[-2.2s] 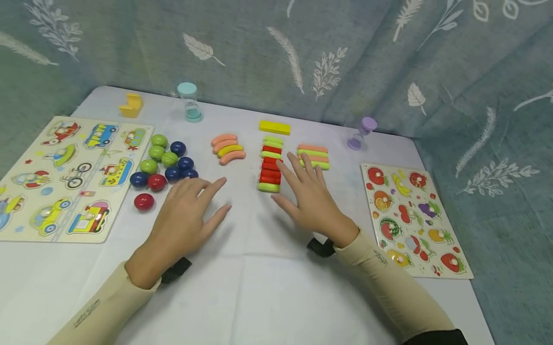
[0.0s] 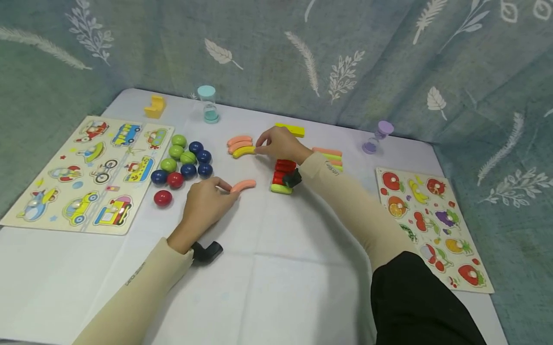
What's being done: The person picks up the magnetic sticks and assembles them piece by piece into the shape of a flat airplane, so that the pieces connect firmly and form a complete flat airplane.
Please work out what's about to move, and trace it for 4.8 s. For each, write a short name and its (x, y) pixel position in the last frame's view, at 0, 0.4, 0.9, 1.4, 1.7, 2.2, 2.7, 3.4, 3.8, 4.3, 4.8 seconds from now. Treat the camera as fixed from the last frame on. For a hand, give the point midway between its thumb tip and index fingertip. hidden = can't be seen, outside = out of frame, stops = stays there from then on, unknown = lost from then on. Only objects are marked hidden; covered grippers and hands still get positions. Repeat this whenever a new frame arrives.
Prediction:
pink curved magnetic stick: (243, 184) (240, 189) (241, 191) (254, 214) (254, 216) (256, 218) (256, 219) (249, 235) (249, 239) (242, 241) (245, 246)
yellow curved magnetic stick: (244, 150) (242, 151) (280, 171) (293, 215) (290, 215) (288, 212) (282, 212) (270, 214) (267, 213) (257, 214) (256, 214)
left hand: (226, 192) (224, 195) (234, 192) (246, 211) (247, 212) (252, 211) (254, 214) (248, 220) (247, 217) (248, 213) (252, 213)
right hand: (246, 150) (244, 152) (281, 177) (292, 224) (288, 217) (277, 212) (272, 214) (270, 214) (270, 214) (274, 206) (281, 191)

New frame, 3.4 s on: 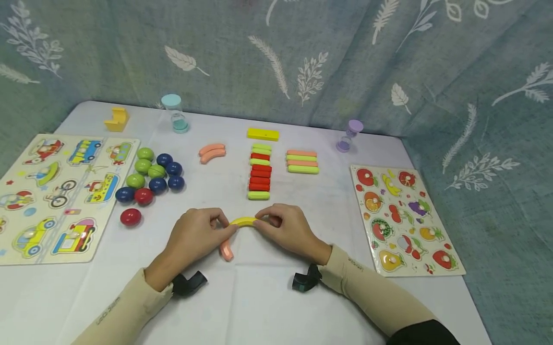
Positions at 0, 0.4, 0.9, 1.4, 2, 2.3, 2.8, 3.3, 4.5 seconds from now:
pink curved magnetic stick: (224, 245) (225, 249) (218, 252) (221, 258) (222, 257) (223, 241) (222, 241) stops
yellow curved magnetic stick: (244, 221) (241, 221) (231, 222) (229, 223) (231, 222) (233, 208) stops
short lime green magnetic stick: (258, 196) (258, 196) (258, 196) (257, 195) (259, 194) (259, 199) (255, 206) (254, 209) (248, 209)
left hand: (223, 229) (222, 226) (223, 222) (227, 222) (229, 222) (232, 209) stops
right hand: (246, 221) (246, 221) (250, 213) (257, 196) (257, 196) (258, 200) (254, 208) (253, 211) (242, 216)

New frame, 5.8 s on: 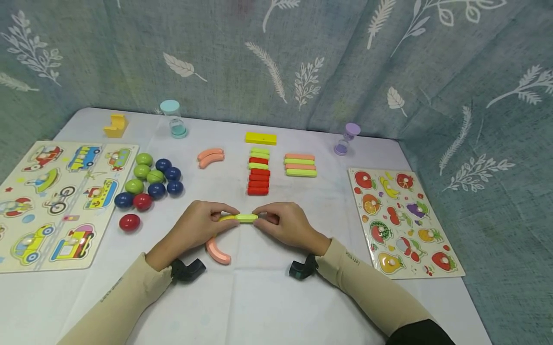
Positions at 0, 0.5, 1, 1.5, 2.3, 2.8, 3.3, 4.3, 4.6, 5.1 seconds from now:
pink curved magnetic stick: (214, 253) (200, 251) (186, 238) (188, 232) (258, 210) (273, 205) (280, 206) (284, 234) (296, 234) (282, 270)
yellow curved magnetic stick: (226, 218) (221, 223) (219, 223) (216, 221) (257, 241) (272, 232) (276, 234) (265, 262) (268, 257) (258, 264)
short lime green magnetic stick: (247, 218) (243, 229) (232, 244) (232, 244) (233, 245) (249, 237) (252, 233) (249, 245) (252, 237) (251, 235)
red magnetic ball: (130, 222) (130, 222) (130, 222) (130, 222) (147, 222) (204, 221) (231, 229) (243, 225) (244, 218) (251, 215)
left hand: (229, 219) (213, 226) (198, 218) (110, 217) (138, 223) (193, 222) (220, 230) (229, 223) (234, 218) (240, 215)
right hand: (244, 219) (242, 233) (234, 238) (220, 226) (239, 247) (256, 237) (258, 238) (251, 264) (255, 259) (254, 251)

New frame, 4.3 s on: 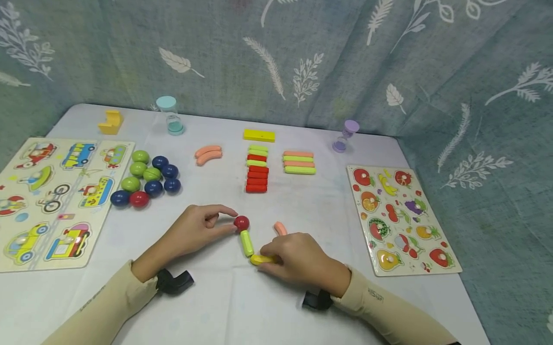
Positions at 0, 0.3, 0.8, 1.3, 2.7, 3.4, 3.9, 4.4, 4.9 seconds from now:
pink curved magnetic stick: (283, 232) (294, 232) (280, 268) (287, 262) stops
red magnetic ball: (241, 223) (242, 217) (249, 213) (250, 215) stops
short red magnetic stick: (257, 190) (257, 190) (257, 190) (257, 190) (258, 190) (225, 209) (233, 216) stops
left hand: (227, 222) (232, 216) (237, 214) (234, 215) (238, 189) (206, 208) (212, 216) (213, 218) (203, 210)
right hand: (249, 263) (253, 258) (252, 250) (255, 214) (245, 218) stops

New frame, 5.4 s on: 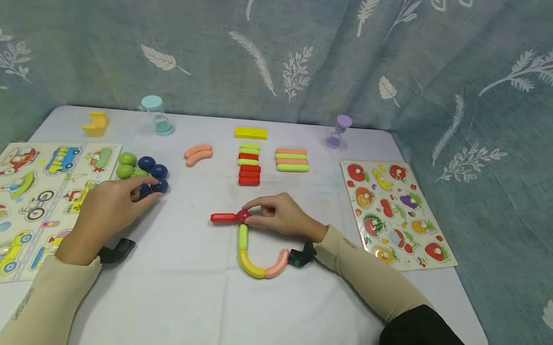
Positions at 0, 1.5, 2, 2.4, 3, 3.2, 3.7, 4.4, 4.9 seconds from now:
blue magnetic ball: (161, 186) (188, 207) (203, 218) stops
pink curved magnetic stick: (199, 155) (199, 155) (199, 155) (199, 155) (199, 155) (199, 155) (200, 155) (202, 166) (200, 170)
left hand: (151, 190) (178, 210) (192, 219) (193, 219) (191, 217) (176, 191) (184, 155) (187, 170) (197, 167)

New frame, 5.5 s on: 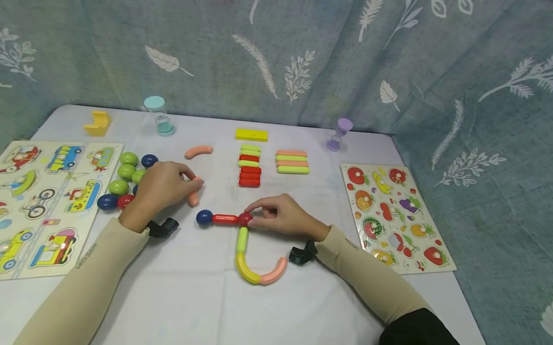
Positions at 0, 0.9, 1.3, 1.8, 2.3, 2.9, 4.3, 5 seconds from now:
pink curved magnetic stick: (276, 273) (276, 273) (272, 280) (226, 317) (169, 339) outside (158, 314) (159, 308)
yellow curved magnetic stick: (245, 272) (245, 272) (240, 276) (200, 294) (152, 302) (149, 311) (151, 277) (158, 268)
short lime green magnetic stick: (242, 240) (242, 240) (239, 243) (216, 262) (182, 273) (179, 280) (186, 256) (191, 253)
red magnetic ball: (245, 219) (245, 219) (245, 223) (231, 244) (204, 258) (202, 263) (209, 247) (215, 248)
short red magnetic stick: (226, 219) (226, 219) (225, 221) (215, 231) (194, 240) (191, 246) (204, 228) (212, 226)
blue magnetic ball: (205, 218) (205, 218) (204, 216) (199, 220) (184, 223) (180, 228) (200, 209) (211, 208)
pink curved magnetic stick: (194, 192) (192, 199) (197, 198) (204, 199) (197, 203) (193, 207) (216, 196) (227, 196)
blue magnetic ball: (161, 168) (161, 168) (161, 168) (161, 168) (161, 168) (161, 168) (245, 195) (250, 201)
left hand: (188, 183) (186, 190) (194, 190) (206, 194) (189, 207) (182, 212) (204, 196) (216, 195)
right hand: (239, 219) (240, 219) (238, 223) (227, 245) (206, 252) (169, 165) (235, 194) (240, 201)

